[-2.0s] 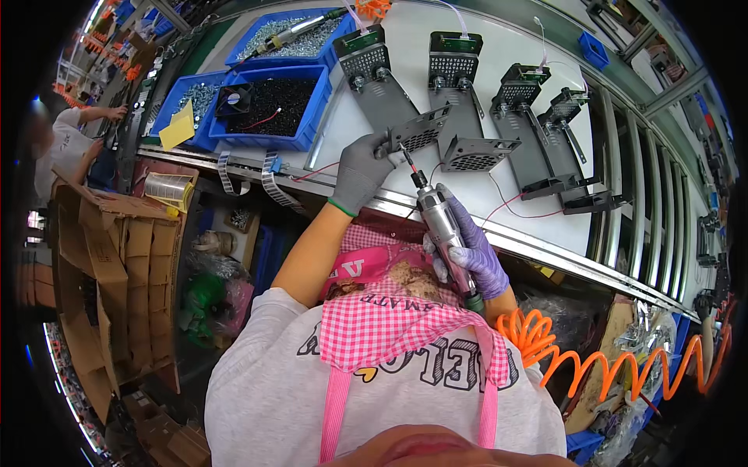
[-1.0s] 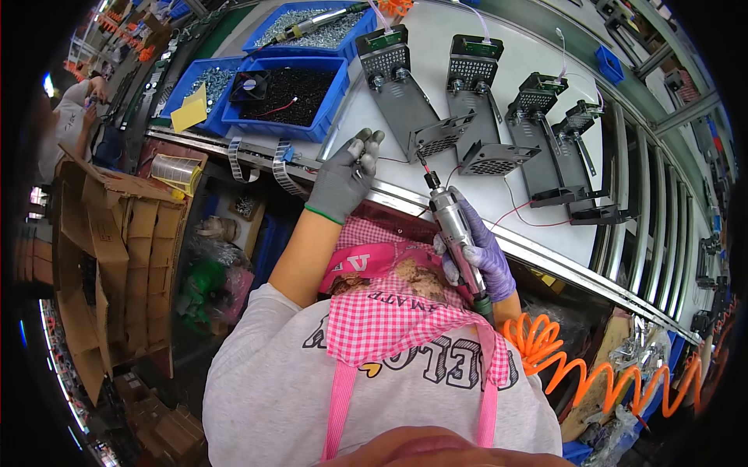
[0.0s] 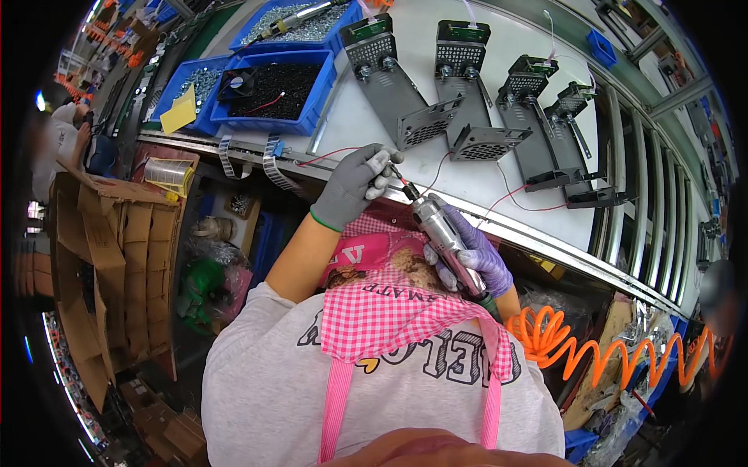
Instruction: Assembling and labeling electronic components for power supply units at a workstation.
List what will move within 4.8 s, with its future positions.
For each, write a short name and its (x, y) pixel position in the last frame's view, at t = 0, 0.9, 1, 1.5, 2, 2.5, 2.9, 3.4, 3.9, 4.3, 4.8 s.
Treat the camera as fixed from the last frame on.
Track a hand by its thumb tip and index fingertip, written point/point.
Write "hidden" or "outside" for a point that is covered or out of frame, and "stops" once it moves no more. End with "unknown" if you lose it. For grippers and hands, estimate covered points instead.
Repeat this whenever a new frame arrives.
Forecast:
silver pneumatic screwdriver: (444, 239) (463, 232) (462, 231) (458, 226) (458, 224) (452, 239) (442, 243) (439, 246) (437, 245) (438, 236) (434, 230)
left hand: (386, 149)/(401, 156) (418, 147)/(397, 133) (406, 142)/(389, 135) (400, 142)/(394, 132) (405, 148)/(397, 138) (348, 146)/(357, 137) (371, 153)/(384, 153) (376, 156)/(389, 165) (384, 157)/(393, 159) (381, 151)/(371, 131) (379, 153)/(375, 142)
right hand: (467, 257)/(436, 202) (477, 243)/(464, 191) (474, 238)/(464, 188) (470, 232)/(462, 182) (468, 227)/(462, 182) (470, 253)/(448, 198) (464, 256)/(439, 205) (464, 262)/(432, 209) (450, 264)/(433, 206) (446, 250)/(437, 195) (439, 241)/(433, 192)

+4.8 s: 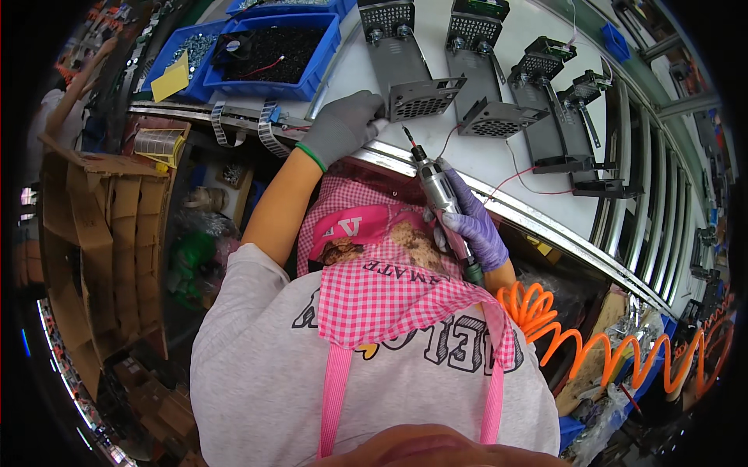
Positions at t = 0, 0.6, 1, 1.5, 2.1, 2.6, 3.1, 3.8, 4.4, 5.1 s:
silver pneumatic screwdriver: (442, 205) (434, 201) (446, 210) (474, 224) (473, 230) (500, 232) (494, 221) (498, 228) (471, 235) (474, 233)
left hand: (385, 123)/(380, 111) (386, 118)/(388, 107) (323, 97)/(324, 78) (394, 129)/(403, 122) (418, 126)/(432, 134) (457, 127)/(454, 103) (471, 127)/(462, 112) (424, 132)/(437, 113) (421, 116)/(434, 114) (439, 125)/(448, 124)
right hand: (449, 218)/(441, 166) (430, 209)/(437, 155) (467, 224)/(444, 174) (500, 248)/(467, 190) (502, 252)/(468, 186) (521, 264)/(501, 189) (504, 245)/(502, 175) (518, 253)/(499, 184) (489, 257)/(468, 188) (497, 253)/(472, 191)

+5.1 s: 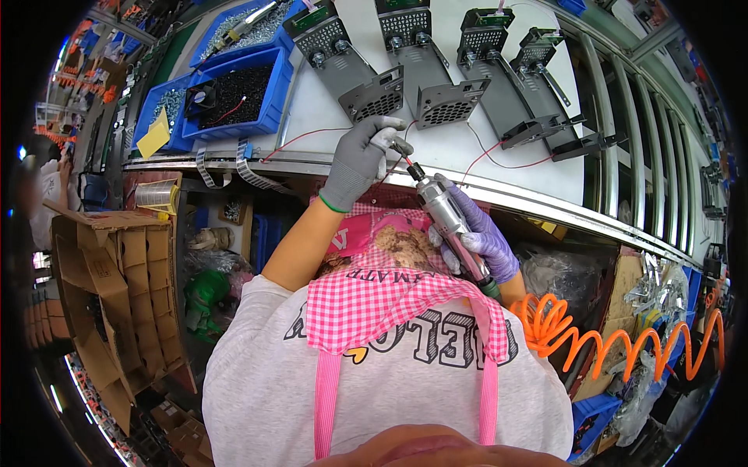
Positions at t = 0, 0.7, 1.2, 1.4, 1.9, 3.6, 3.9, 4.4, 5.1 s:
silver pneumatic screwdriver: (449, 223) (459, 204) (467, 189) (466, 190) (465, 198) (496, 220) (493, 215) (488, 213) (484, 226)
left hand: (391, 126)/(403, 123) (415, 135)/(425, 134) (420, 138)/(427, 136) (425, 140)/(433, 139) (423, 135)/(432, 133) (440, 118)/(418, 88) (436, 117)/(424, 103) (434, 124)/(424, 108) (377, 148)/(377, 126)
right hand: (471, 238)/(443, 182) (473, 225)/(455, 167) (466, 179)/(460, 154) (470, 184)/(462, 155) (472, 199)/(459, 161) (511, 230)/(498, 176) (499, 225)/(497, 170) (492, 218)/(498, 163) (503, 239)/(480, 183)

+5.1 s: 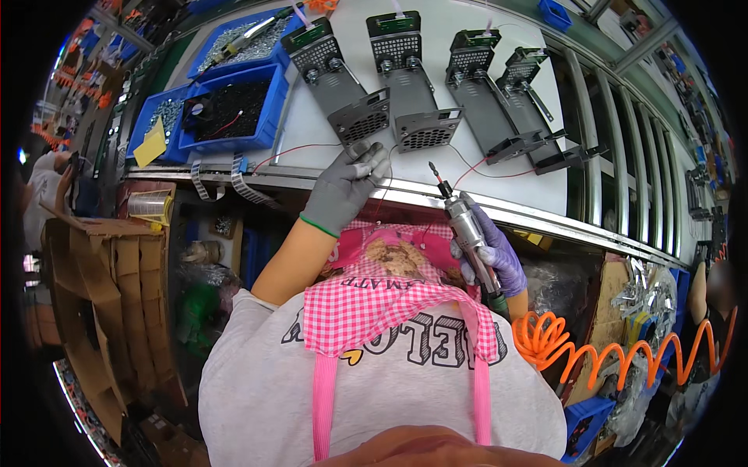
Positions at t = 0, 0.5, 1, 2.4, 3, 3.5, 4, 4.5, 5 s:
silver pneumatic screwdriver: (470, 239) (441, 243) (437, 244) (438, 230) (432, 227) (545, 301) (583, 260) (581, 249) (581, 249)
left hand: (368, 166)/(368, 145) (372, 154)/(380, 143) (371, 148)/(391, 161) (392, 150)/(392, 131) (395, 146)/(396, 134) (388, 143)/(389, 128) (328, 117)/(314, 95) (247, 35)/(246, 24) (448, 182)/(454, 132)
right hand: (488, 251)/(466, 199) (468, 256)/(440, 194) (463, 254)/(434, 198) (433, 243)/(443, 188) (429, 236)/(440, 183) (553, 288)/(534, 269) (599, 254)/(588, 245) (568, 262)/(556, 250) (580, 150)/(602, 145)

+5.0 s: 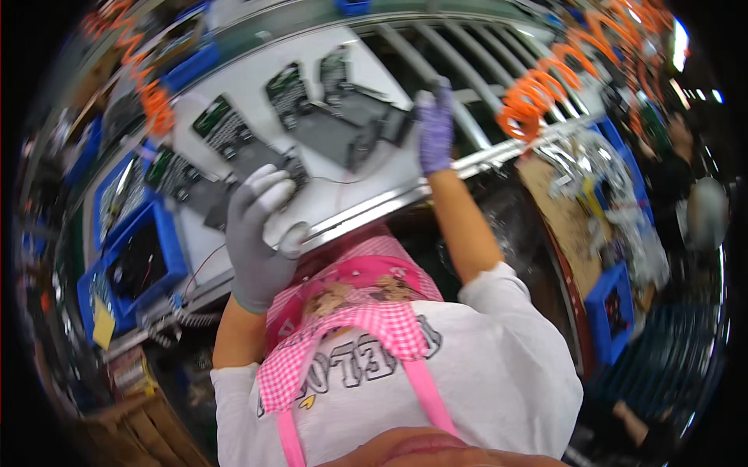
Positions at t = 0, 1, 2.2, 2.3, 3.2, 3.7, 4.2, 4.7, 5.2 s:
dark metal power supply chassis: (360, 103) (342, 102) (395, 108) (395, 108) (328, 95) (327, 103) (322, 99) (337, 90) (327, 100)
red and black rocker switch: hidden hidden (622, 265) (595, 223) (400, 128) (377, 114) (370, 108) (367, 104) (359, 104)
left hand: (298, 218)/(276, 179) (320, 128)/(324, 110) (380, 173)/(389, 154) (418, 207)/(427, 195) (376, 120)/(363, 109) (351, 124)/(346, 116) (365, 117)/(344, 106) (361, 93)/(341, 89) (327, 141)/(350, 149)
right hand: (413, 100)/(431, 80) (602, 284)/(610, 280) (630, 257)/(635, 256) (603, 232)/(609, 222) (399, 137)/(406, 116) (381, 123)/(383, 106) (369, 116)/(374, 98) (370, 109)/(383, 83) (351, 174)/(356, 142)

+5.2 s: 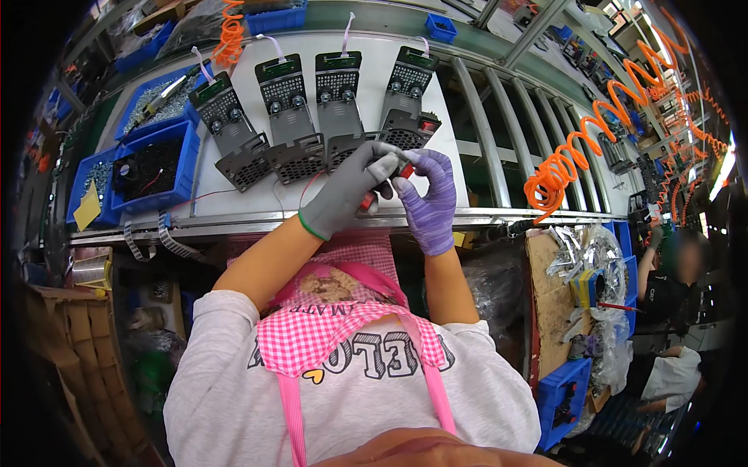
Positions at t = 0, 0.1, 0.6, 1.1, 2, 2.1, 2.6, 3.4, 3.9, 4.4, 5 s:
dark metal power supply chassis: (340, 117) (340, 117) (340, 117) (340, 117) (340, 117) (340, 117) (340, 117) (340, 113) (331, 102) (337, 103) (349, 99)
dark metal power supply chassis: (403, 107) (403, 107) (403, 107) (409, 97) (412, 97) (411, 98) (404, 97) (386, 91) stops
red and black rocker switch: (406, 168) (392, 178) (400, 176) (429, 141) (427, 137) (422, 137) (435, 143) (375, 146) (390, 146) (391, 127) (380, 117)
red and black rocker switch: (366, 202) (358, 205) hidden hidden hidden hidden hidden hidden hidden hidden (318, 185)
left hand: (388, 142)/(402, 160) (381, 155)/(387, 167) (382, 157)/(375, 152) (418, 129)/(407, 113) (418, 126)/(404, 106) (418, 128)/(404, 110) (410, 112)/(393, 97) (357, 147)/(353, 138) (378, 151)/(364, 139) (374, 102)/(369, 94) (324, 137)/(348, 130)
right hand: (392, 181)/(410, 156) (386, 188)/(404, 162) (401, 179)/(411, 161) (434, 136)/(445, 121) (427, 130)/(436, 119) (426, 130)/(435, 118) (435, 141)/(441, 130) (383, 145)/(390, 135) (394, 144)/(401, 127) (395, 125)/(405, 114) (356, 148)/(356, 133)

